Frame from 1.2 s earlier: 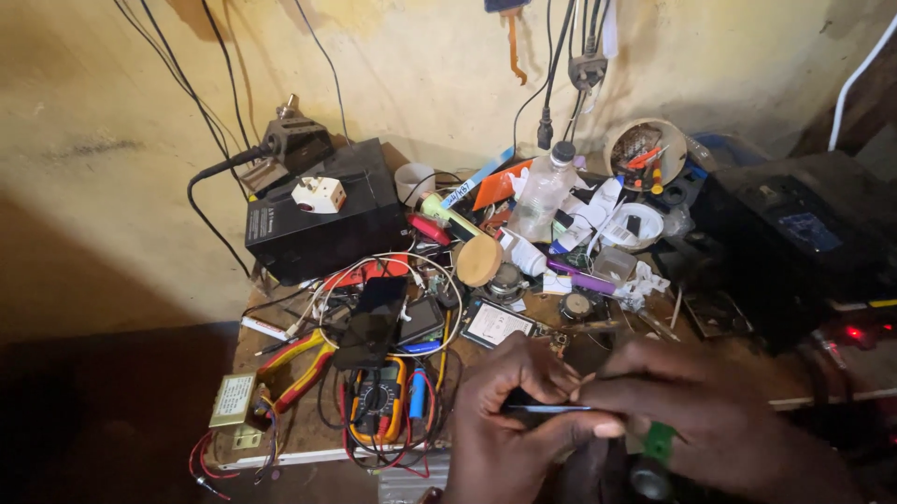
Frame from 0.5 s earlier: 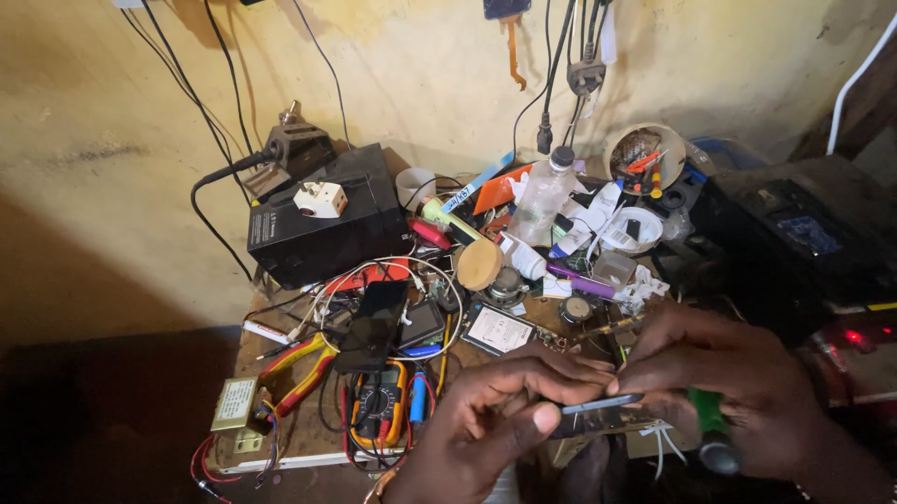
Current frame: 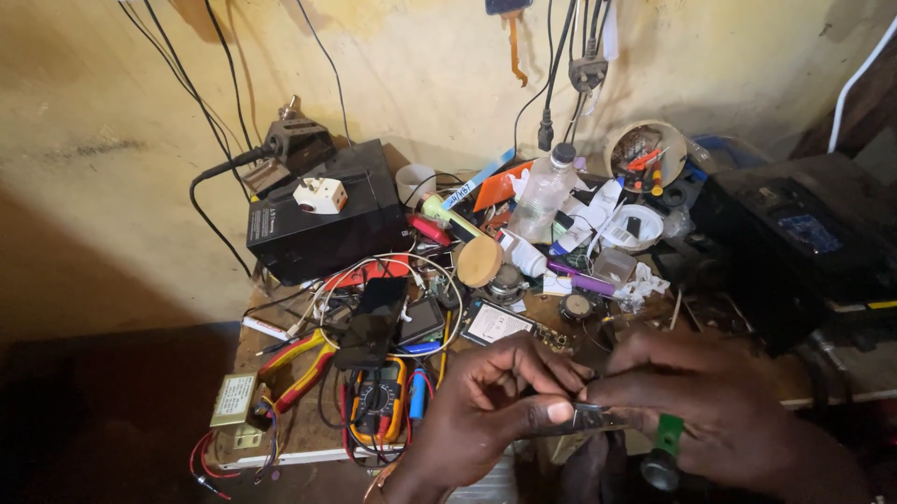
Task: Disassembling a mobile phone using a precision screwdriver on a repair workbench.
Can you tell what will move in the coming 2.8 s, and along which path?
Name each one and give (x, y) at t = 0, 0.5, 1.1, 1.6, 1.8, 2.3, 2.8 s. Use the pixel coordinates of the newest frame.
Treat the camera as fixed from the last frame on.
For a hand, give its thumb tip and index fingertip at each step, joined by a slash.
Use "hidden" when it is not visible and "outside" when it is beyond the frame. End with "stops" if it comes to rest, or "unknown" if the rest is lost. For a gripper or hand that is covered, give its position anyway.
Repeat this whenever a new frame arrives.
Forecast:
thin dark mobile phone: (577, 413) (589, 415) (584, 393) (591, 402) (588, 403) (570, 368) (570, 369)
green precision screwdriver: (667, 438) (652, 444) (667, 394) (685, 399) (674, 417) (643, 398) (651, 394)
left hand: (569, 406)/(556, 401) (589, 419)/(532, 411) (573, 399)/(556, 403) (562, 412)/(568, 403) (566, 411)/(552, 407) (552, 363)/(561, 363) (504, 358)/(524, 361)
right hand: (615, 415)/(592, 399) (601, 430)/(579, 416) (606, 401)/(589, 391) (624, 403)/(600, 389) (610, 409)/(590, 402) (596, 386)/(577, 362) (609, 380)/(584, 364)

